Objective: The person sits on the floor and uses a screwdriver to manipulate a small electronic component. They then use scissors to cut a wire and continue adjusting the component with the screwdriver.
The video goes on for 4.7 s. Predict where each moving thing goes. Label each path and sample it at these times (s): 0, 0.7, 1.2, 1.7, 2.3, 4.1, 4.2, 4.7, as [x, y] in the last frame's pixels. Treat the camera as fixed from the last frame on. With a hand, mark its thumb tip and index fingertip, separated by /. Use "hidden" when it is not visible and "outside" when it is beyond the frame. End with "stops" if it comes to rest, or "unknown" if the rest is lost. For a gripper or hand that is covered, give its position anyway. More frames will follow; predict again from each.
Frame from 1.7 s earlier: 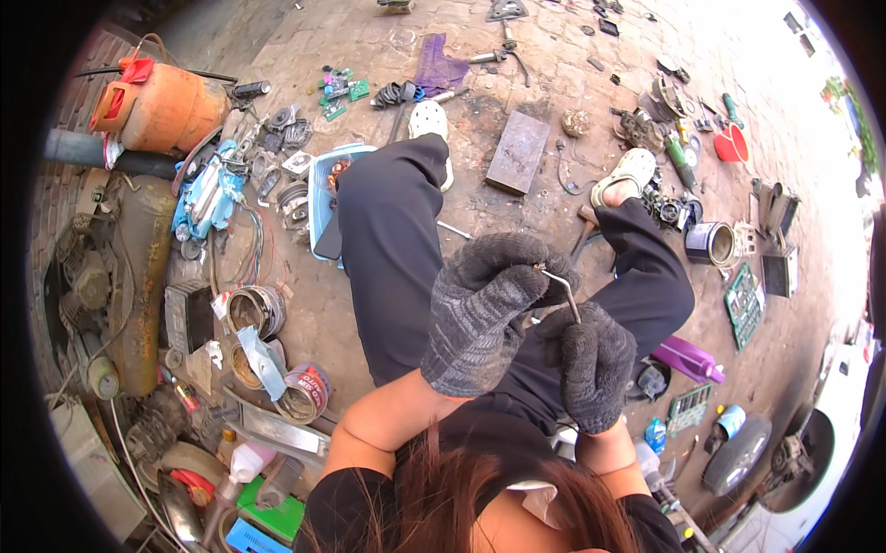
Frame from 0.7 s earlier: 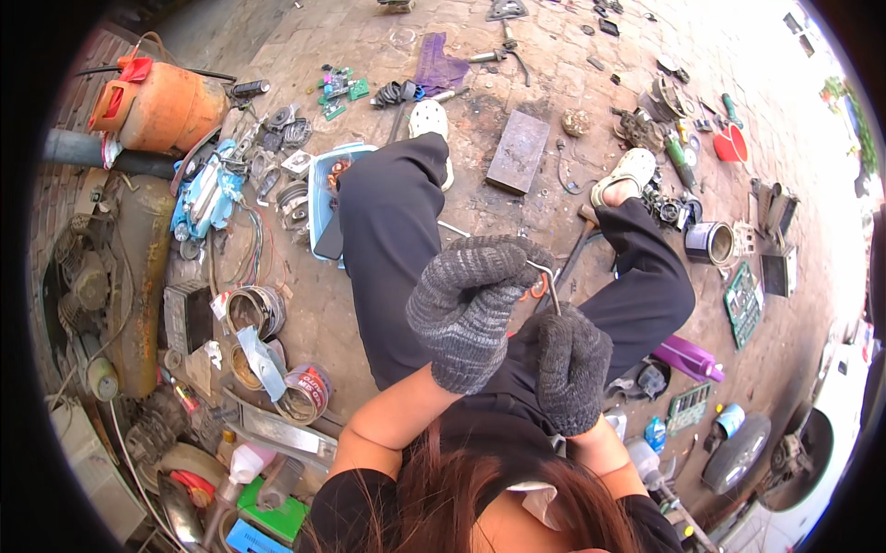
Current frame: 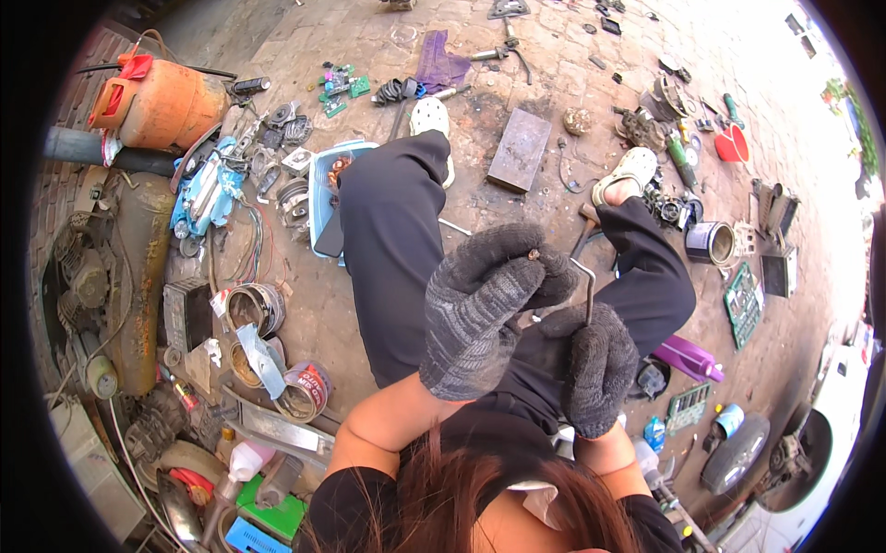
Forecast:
bent-tip screwdriver: [590, 304] [569, 311] [582, 311] [574, 322] [562, 319] stops
small electronic component with copper wire: [533, 254] [538, 262] [549, 272] [543, 272] [530, 268] [539, 291] [540, 292] [532, 284]
left hand: [528, 273]/[528, 237] [532, 282]/[535, 257] [542, 288]/[542, 264] [527, 283]/[535, 265] [518, 276]/[520, 261] [531, 300]/[531, 281] [534, 302]/[533, 282] [521, 293]/[526, 274]
right hand: [569, 334]/[554, 327] [559, 337]/[549, 328] [568, 334]/[556, 323] [566, 340]/[550, 332] [550, 344]/[557, 334] [569, 344]/[563, 306] [570, 345]/[563, 307] [554, 350]/[556, 343]

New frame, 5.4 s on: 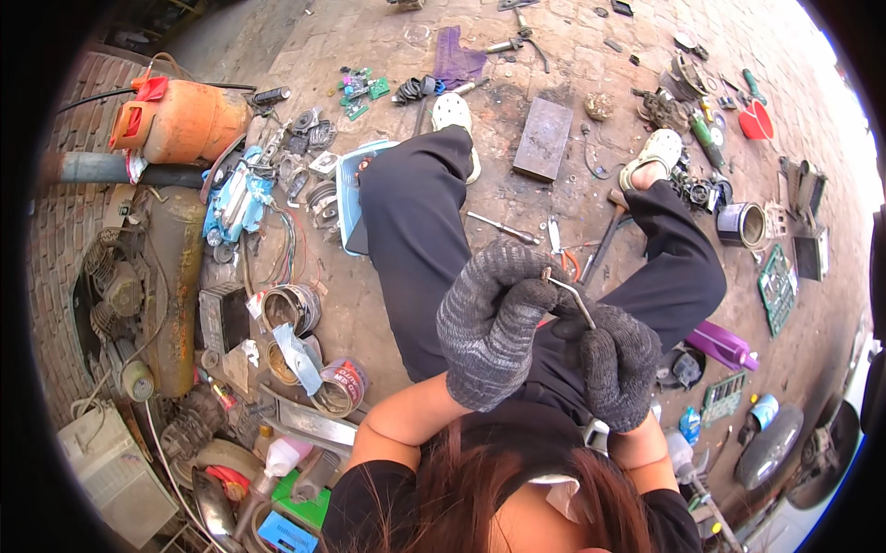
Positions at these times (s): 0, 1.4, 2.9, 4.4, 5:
bent-tip screwdriver: [587, 315] [558, 292] [576, 220] [544, 230] [544, 230]
small electronic component with copper wire: [547, 274] [524, 261] [506, 225] hidden [477, 102]
orange-handled scissors: [558, 247] [558, 247] [558, 247] [558, 247] [555, 267]
left hand: [538, 291]/[536, 265] [526, 277]/[518, 262] [509, 234]/[502, 219] [446, 67]/[451, 57] [470, 106]/[471, 98]
right hand: [581, 338]/[571, 328] [557, 318]/[551, 297] [566, 230]/[573, 226] [553, 240]/[551, 244] [548, 276]/[562, 274]

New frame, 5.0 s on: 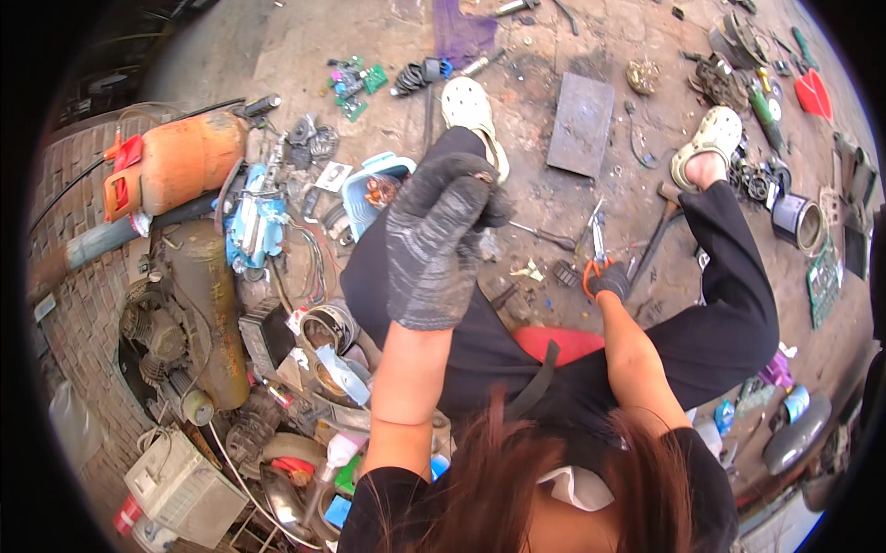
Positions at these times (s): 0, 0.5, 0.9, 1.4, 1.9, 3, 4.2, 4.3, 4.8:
small electronic component with copper wire: [483, 177] [537, 336] [508, 432] [497, 467] [503, 449] [518, 401] [445, 376] [444, 379] [435, 358]
orange-handled scissors: [599, 257] [628, 262] [590, 425] [584, 442] [586, 442] [571, 416] [538, 412] [538, 408] [528, 379]
left hand: [473, 191]/[473, 167] [522, 345]/[537, 314] [495, 439]/[496, 411] [491, 472]/[489, 451] [493, 453]/[486, 433] [505, 407]/[509, 390] [441, 386]/[434, 364] [439, 389]/[434, 368] [429, 368]/[426, 348]
right hand: [592, 269]/[608, 265] [610, 299]/[609, 298] [598, 456]/[611, 419] [579, 468]/[602, 443] [582, 466]/[607, 444] [556, 439]/[590, 412] [534, 437]/[569, 405] [531, 436]/[565, 401] [532, 408]/[562, 380]

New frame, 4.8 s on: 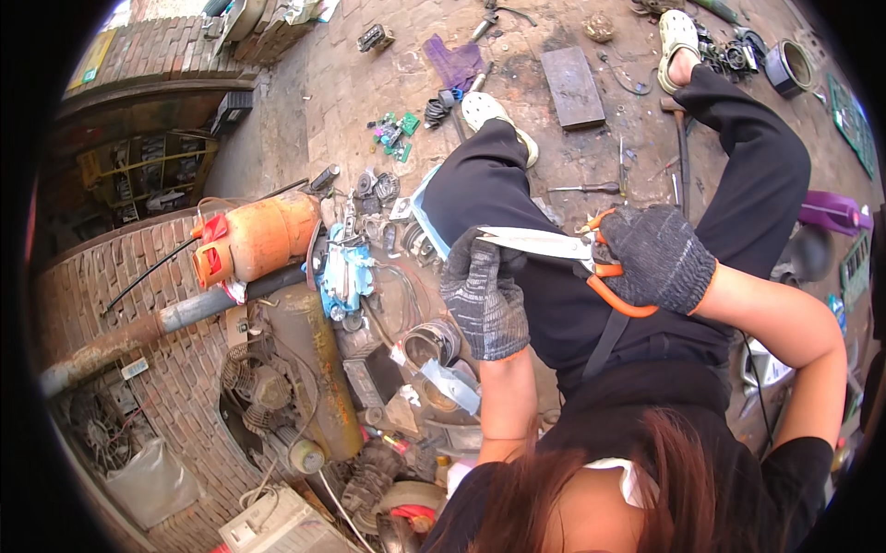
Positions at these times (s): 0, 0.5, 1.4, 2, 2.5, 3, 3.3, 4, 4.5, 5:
small electronic component with copper wire: [486, 235] [486, 231] hidden hidden hidden hidden hidden hidden hidden [520, 255]
orange-handled scissors: [581, 249] [580, 242] [568, 245] [564, 246] [565, 248] [572, 246] [573, 249] [569, 257] [565, 259] [577, 242]
left hand: [482, 242]/[478, 231] [484, 238]/[481, 228] [487, 242]/[481, 226] [485, 241]/[476, 224] [492, 246]/[484, 232] [509, 252]/[494, 230] [508, 250]/[503, 231] [507, 262]/[492, 235] [506, 252]/[492, 241] [514, 259]/[511, 245]
right hand: [599, 279]/[612, 239] [593, 268]/[605, 230] [579, 288]/[598, 228] [576, 286]/[589, 233] [581, 274]/[592, 233] [586, 278]/[597, 226] [586, 285]/[598, 235] [584, 294]/[591, 237] [578, 301]/[593, 253] [572, 286]/[578, 244]

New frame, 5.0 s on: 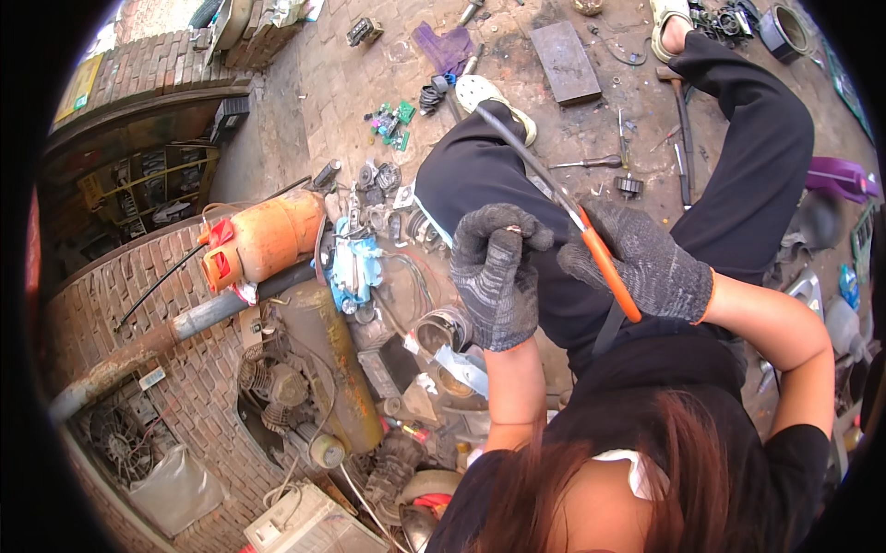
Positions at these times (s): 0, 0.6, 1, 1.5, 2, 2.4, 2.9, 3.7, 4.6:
small electronic component with copper wire: [514, 229] [533, 234] [537, 239] [537, 240] [531, 243] [514, 239] [495, 244] hidden hidden
orange-handled scissors: [574, 214] [590, 125] [588, 122] [589, 119] [584, 145] [566, 211] [549, 241] [543, 244] [542, 252]
left hand: [507, 235]/[504, 220] [537, 248]/[512, 231] [545, 252]/[514, 228] [548, 260]/[520, 230] [530, 260]/[511, 234] [513, 249]/[491, 210] [500, 259]/[469, 237] [502, 260]/[453, 248] [499, 264]/[442, 249]
right hand: [571, 260]/[576, 216] [555, 248]/[556, 205] [558, 251]/[544, 202] [558, 245]/[540, 201] [561, 242]/[570, 185] [588, 254]/[582, 182] [577, 277]/[579, 203] [571, 272]/[572, 204] [567, 283]/[571, 228]

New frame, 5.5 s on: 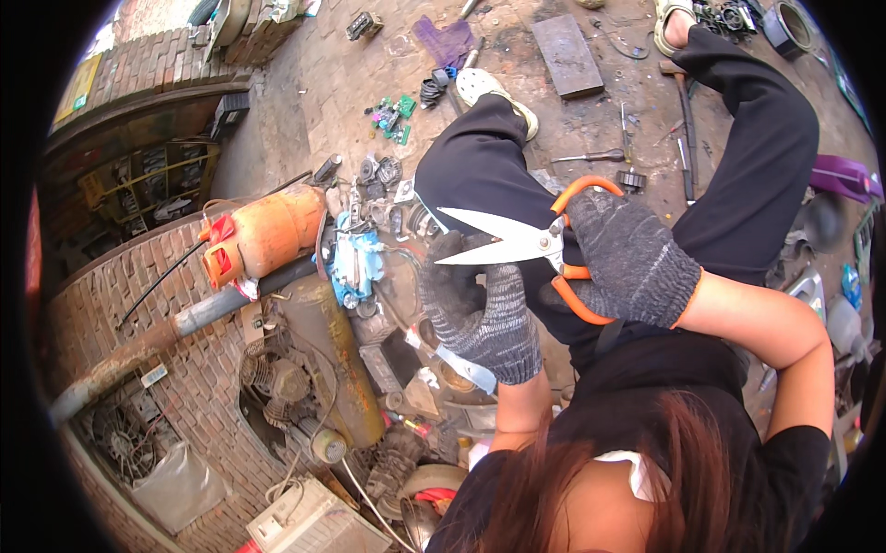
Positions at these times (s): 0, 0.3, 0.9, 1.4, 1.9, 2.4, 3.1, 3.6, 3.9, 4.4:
small electronic component with copper wire: hidden hidden hidden hidden [515, 231] [542, 245] [532, 239] [501, 243] [497, 247] hidden
orange-handled scissors: [547, 245] [546, 248] [539, 250] [534, 253] [588, 171] [608, 162] [611, 188] [558, 242] [554, 246] [546, 253]
left hand: [509, 254]/[447, 242] [506, 256]/[445, 241] [498, 251]/[444, 250] [489, 246]/[451, 240] [518, 237]/[471, 215] [539, 243]/[507, 204] [523, 242]/[511, 220] [499, 255]/[485, 233] [514, 260]/[481, 243] [486, 258]/[476, 241]
right hand: [564, 279]/[572, 214] [566, 285]/[574, 226] [552, 291]/[562, 229] [554, 292]/[555, 242] [564, 260]/[552, 205] [570, 247]/[550, 188] [572, 254]/[568, 191] [586, 277]/[584, 204] [580, 281]/[576, 211] [561, 292]/[566, 231]

